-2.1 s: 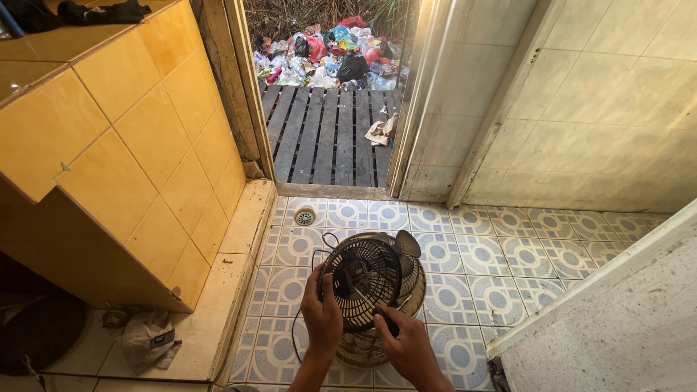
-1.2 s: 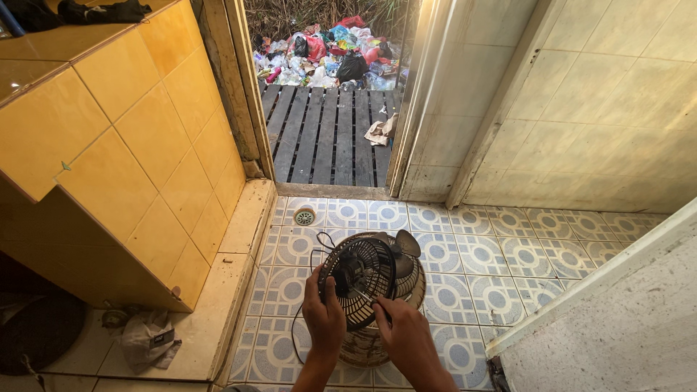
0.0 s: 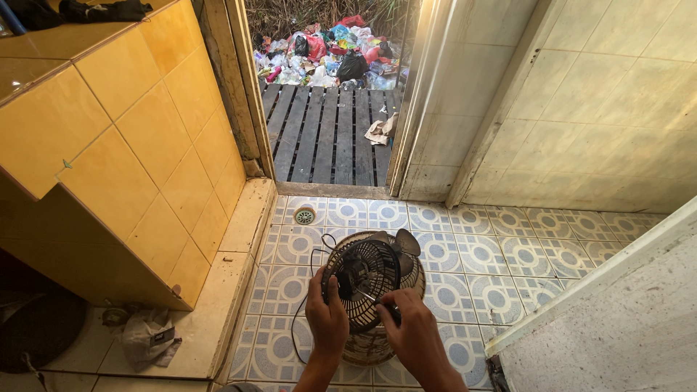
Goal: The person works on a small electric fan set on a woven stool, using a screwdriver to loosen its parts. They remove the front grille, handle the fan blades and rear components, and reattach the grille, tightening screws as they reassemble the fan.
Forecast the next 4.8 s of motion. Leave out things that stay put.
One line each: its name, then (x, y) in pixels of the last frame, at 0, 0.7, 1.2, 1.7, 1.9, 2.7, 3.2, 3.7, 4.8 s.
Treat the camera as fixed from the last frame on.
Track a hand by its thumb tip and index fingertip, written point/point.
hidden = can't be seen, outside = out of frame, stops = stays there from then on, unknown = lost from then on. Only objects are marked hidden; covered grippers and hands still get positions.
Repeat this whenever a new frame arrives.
black-handled screwdriver: (381, 305) (385, 298) (381, 296) (380, 297) (379, 298) (388, 299) (403, 297) (391, 300) (400, 307)
left hand: (331, 279)/(326, 268) (335, 275)/(329, 263) (331, 274)/(326, 262) (328, 272)/(325, 261) (326, 272)/(324, 262) (325, 273)/(324, 263) (315, 277)/(320, 267) stops
right hand: (379, 309)/(384, 302) (390, 312)/(396, 293) (386, 301)/(391, 301) (382, 299)/(389, 301) (378, 307)/(386, 297) (398, 301)/(395, 304) (414, 299)/(408, 305) (397, 311)/(391, 300) (405, 317)/(405, 305)

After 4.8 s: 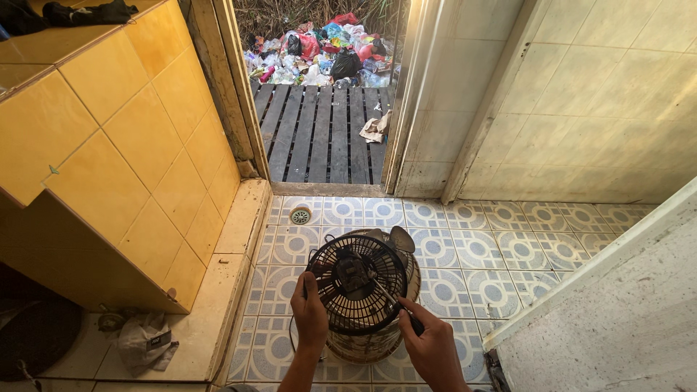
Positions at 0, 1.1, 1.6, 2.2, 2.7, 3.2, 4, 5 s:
small black electric fan with rear grille: (355, 283) (357, 287) (358, 287) (358, 277) (358, 274) (356, 276) (354, 283) (353, 304)
black-handled screwdriver: (396, 304) (383, 286) (380, 285) (378, 276) (369, 281) (376, 277) (404, 284) (391, 278)
left hand: (308, 272)/(326, 272) (324, 279)/(323, 264) (325, 276)/(327, 263) (328, 266)/(328, 258) (324, 264)/(323, 256) (322, 264)/(322, 257) (311, 273)/(317, 260) (351, 281)/(344, 276)
right hand: (401, 314)/(401, 301) (384, 299)/(386, 288) (381, 293)/(380, 283) (362, 277)/(371, 280) (363, 284)/(366, 277) (377, 281)/(369, 287) (405, 288)/(395, 294) (382, 282)/(378, 281)

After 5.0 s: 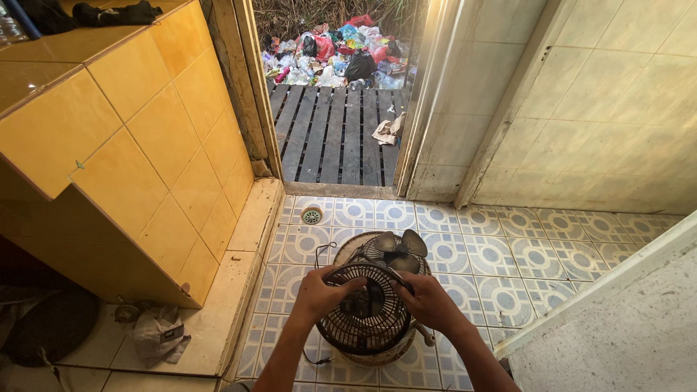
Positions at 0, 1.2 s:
black-handled screwdriver: (402, 281) (386, 308)
left hand: (362, 283)/(354, 277) (357, 278)/(340, 276)
right hand: (393, 285)/(389, 283) (382, 315)/(380, 296)

